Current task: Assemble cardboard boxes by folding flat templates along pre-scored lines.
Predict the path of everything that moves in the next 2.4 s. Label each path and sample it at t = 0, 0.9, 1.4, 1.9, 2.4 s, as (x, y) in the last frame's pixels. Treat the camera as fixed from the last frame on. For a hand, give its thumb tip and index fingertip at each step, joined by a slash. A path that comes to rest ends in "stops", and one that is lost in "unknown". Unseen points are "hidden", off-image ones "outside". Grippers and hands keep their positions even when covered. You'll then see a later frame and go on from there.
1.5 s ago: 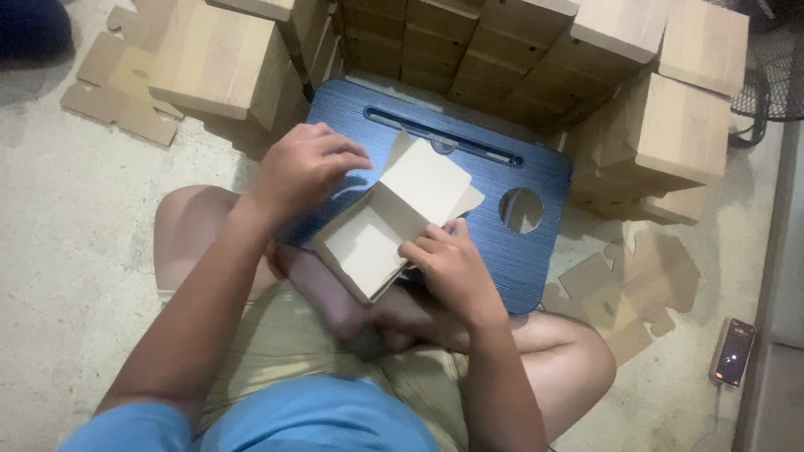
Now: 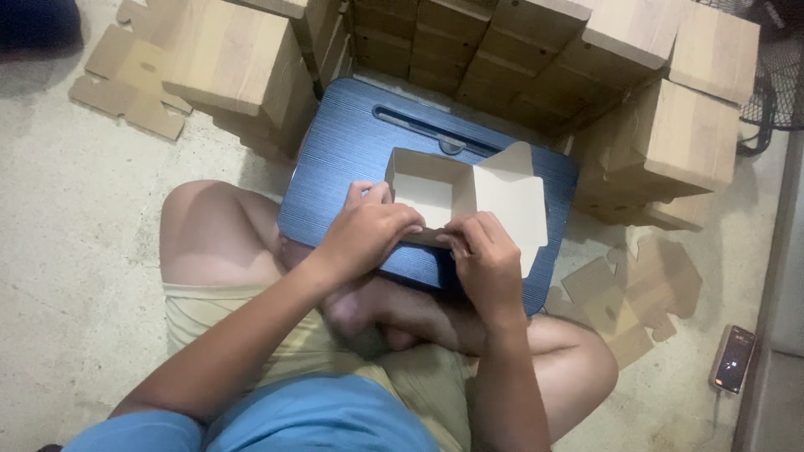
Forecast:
brown cardboard box with white interior: (452, 201) (451, 198) (449, 198) (448, 199) (432, 193)
left hand: (420, 227)/(416, 227) (421, 233)/(415, 227) (424, 237)/(416, 227) (431, 240)/(428, 222) (430, 255)/(404, 217)

